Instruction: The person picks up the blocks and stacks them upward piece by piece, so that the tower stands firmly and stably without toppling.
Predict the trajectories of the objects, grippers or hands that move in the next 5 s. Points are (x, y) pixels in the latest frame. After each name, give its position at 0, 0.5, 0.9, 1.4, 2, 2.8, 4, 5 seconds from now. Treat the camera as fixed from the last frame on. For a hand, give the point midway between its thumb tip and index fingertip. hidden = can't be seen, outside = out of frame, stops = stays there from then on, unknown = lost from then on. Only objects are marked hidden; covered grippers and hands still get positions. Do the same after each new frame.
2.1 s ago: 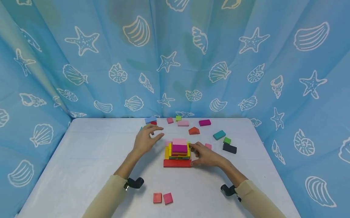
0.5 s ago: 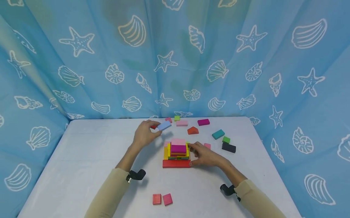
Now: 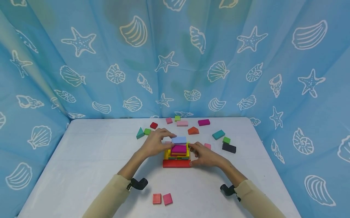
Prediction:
light pink rectangular block: (182, 124) (182, 124) (182, 124) (182, 124) (182, 124) (173, 123) (179, 149) (179, 147)
left hand: (178, 140) (178, 140) (177, 137) (176, 129) (182, 126) (174, 125) (179, 148) (174, 144)

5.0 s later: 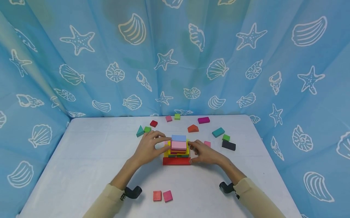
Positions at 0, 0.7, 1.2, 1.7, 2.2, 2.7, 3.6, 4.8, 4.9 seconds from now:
natural wood rectangular block: hidden hidden (211, 156) (211, 156) (210, 157) (199, 140) (179, 136) stops
left hand: (174, 142) (169, 150) stops
right hand: (190, 151) (190, 149) (206, 142) (209, 145) (212, 155) (202, 139) (184, 133) (187, 131) (191, 130)

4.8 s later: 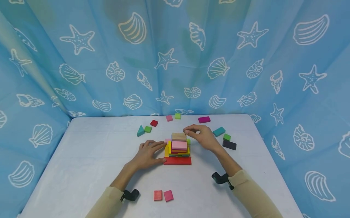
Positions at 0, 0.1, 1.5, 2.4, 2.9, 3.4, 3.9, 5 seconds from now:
teal rectangular block: (219, 131) (219, 131) (191, 136) (180, 144) stops
right hand: (187, 130) (192, 129) (198, 133) (189, 139) (188, 137) (181, 127) (172, 123) (183, 120)

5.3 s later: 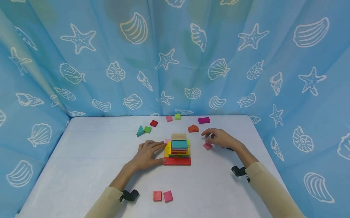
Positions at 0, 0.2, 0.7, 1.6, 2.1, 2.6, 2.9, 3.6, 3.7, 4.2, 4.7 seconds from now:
pink square block: (208, 146) (208, 146) (201, 137) (183, 135) stops
green square block: (227, 139) (227, 139) (227, 139) (227, 139) (227, 139) (227, 139) (225, 138) (222, 137) (222, 137) (200, 127) (174, 134)
right hand: (204, 137) (209, 143) (202, 137) (184, 135) (184, 135) (186, 135) (205, 131) (225, 135) (222, 135) (199, 128) (174, 134)

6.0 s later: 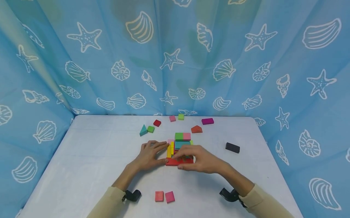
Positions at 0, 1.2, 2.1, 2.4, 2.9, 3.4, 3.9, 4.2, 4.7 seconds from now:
hot pink square block: (170, 197) (168, 204) (182, 158) (187, 149) (187, 145) (187, 145) (186, 149) stops
right hand: (178, 161) (171, 197) (186, 159) (191, 150) (192, 147) (190, 146) (185, 152) (184, 154) (184, 151)

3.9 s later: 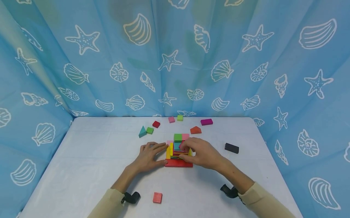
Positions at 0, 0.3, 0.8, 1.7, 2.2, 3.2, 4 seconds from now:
hot pink square block: (185, 150) (184, 152) (183, 150) (185, 184) stops
right hand: (184, 153) (183, 155) (183, 151) (186, 150) (186, 137) (180, 137) (180, 138)

